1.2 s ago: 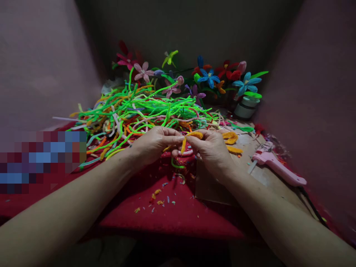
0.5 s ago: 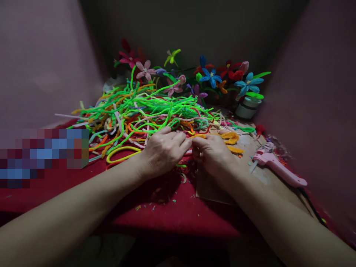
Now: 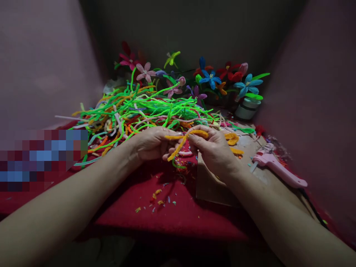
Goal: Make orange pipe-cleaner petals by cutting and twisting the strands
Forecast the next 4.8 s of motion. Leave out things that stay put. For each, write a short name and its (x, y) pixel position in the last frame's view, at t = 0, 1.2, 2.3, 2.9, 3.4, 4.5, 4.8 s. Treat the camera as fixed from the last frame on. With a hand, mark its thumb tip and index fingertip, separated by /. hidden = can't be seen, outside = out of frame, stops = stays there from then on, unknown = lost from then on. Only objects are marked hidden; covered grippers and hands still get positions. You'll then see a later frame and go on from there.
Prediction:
looped orange pipe-cleaner petal: (188, 136) (197, 134) (227, 133) (225, 136) stops
long orange pipe cleaner: hidden hidden hidden hidden hidden (126, 98) (119, 105)
left hand: (181, 137)/(183, 142) (177, 139)/(177, 141) (227, 127)/(221, 129) unknown
right hand: (188, 135)/(189, 137) (194, 136)/(198, 143) (170, 171)/(179, 179) (184, 146)/(200, 159) (185, 141)/(190, 156) (181, 150)/(174, 153) (183, 150)/(176, 152)

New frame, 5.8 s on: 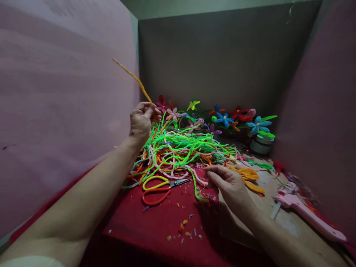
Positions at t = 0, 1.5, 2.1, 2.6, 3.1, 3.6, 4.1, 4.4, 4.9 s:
long orange pipe cleaner: (147, 96) (214, 161) (213, 168) (224, 175) (239, 163) (248, 169) (244, 169) (245, 168) (254, 162)
left hand: (153, 105)/(153, 107) (199, 167)/(197, 168) (204, 174)/(198, 179) (205, 172)/(198, 180) (207, 175)/(203, 181) (209, 180)/(207, 187) (208, 178)/(206, 185) (210, 179)/(208, 188) (209, 187)/(206, 190)
right hand: (207, 172)/(203, 172) (236, 152)/(236, 151) (243, 151)/(247, 155) (257, 150)/(234, 151) (223, 166)/(221, 165) (213, 175)/(212, 176) (217, 171)/(218, 175) (213, 175)/(212, 178) (214, 175)/(215, 179)

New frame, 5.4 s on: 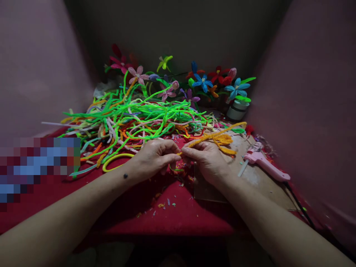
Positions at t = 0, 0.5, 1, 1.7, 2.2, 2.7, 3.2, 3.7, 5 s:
long orange pipe cleaner: (217, 133) (214, 132) (219, 132) (197, 139) (189, 133) (174, 135) (169, 132) (140, 129) (165, 128)
scissors with red and yellow handles: (125, 162) (125, 162) (125, 162) (125, 162) (125, 162) (125, 162) (125, 162) (125, 162) (133, 165)
left hand: (182, 157)/(179, 161) (181, 157)/(175, 164) (179, 153)/(175, 159) (183, 142)/(188, 138) (161, 123)/(165, 122) (172, 133)/(176, 136) (169, 130)/(175, 133) (172, 135)/(175, 138) (143, 156)/(141, 160)
right hand: (182, 149)/(182, 152) (184, 146)/(187, 150) (194, 137)/(194, 141) (192, 138)/(191, 138) (202, 130)/(202, 131) (207, 127)/(207, 127) (209, 128)/(210, 127) (198, 135)/(193, 134) (199, 134)/(199, 135)

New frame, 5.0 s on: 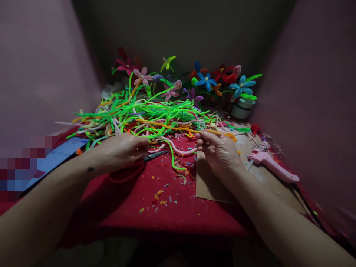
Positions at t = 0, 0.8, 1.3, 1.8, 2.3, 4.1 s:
long orange pipe cleaner: (167, 126) (169, 128) (175, 129) (173, 129) (174, 131) (164, 138)
scissors with red and yellow handles: (136, 162) (136, 165) (169, 137) (166, 143) (168, 144) (170, 151)
left hand: (147, 154)/(144, 157) (130, 166)/(140, 155) (168, 142)/(174, 134) (160, 144)/(171, 137) (159, 149)/(172, 140) (158, 154)/(172, 147)

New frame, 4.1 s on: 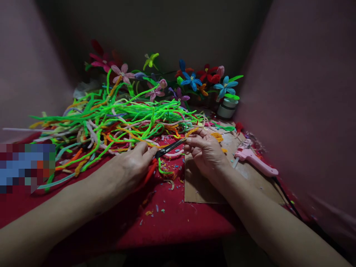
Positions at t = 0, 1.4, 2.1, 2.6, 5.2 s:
long orange pipe cleaner: (147, 142) (159, 138) (173, 144) (134, 107) (135, 138)
scissors with red and yellow handles: (153, 157) (128, 165) hidden hidden (133, 162)
left hand: (141, 161)/(158, 152) (129, 161)/(130, 165) (172, 145)/(173, 147) (162, 147)/(167, 149) (111, 166)/(131, 154)
right hand: (186, 140)/(193, 133) (187, 140)/(189, 136) (182, 147)/(182, 145) (172, 159)/(171, 156) (175, 151)/(176, 153)

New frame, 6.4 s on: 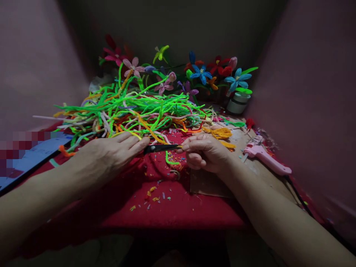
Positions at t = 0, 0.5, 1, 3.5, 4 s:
short orange pipe-cleaner piece: (181, 148) (182, 151) (180, 158) stops
left hand: (125, 148)/(146, 142) (130, 151)/(147, 146) (135, 149)/(150, 146) (126, 148)/(144, 146) (127, 148)/(145, 145)
right hand: (185, 150)/(182, 152) (184, 151)/(180, 157) (183, 159)/(182, 167) (184, 156)/(180, 164) (185, 158)/(180, 165)

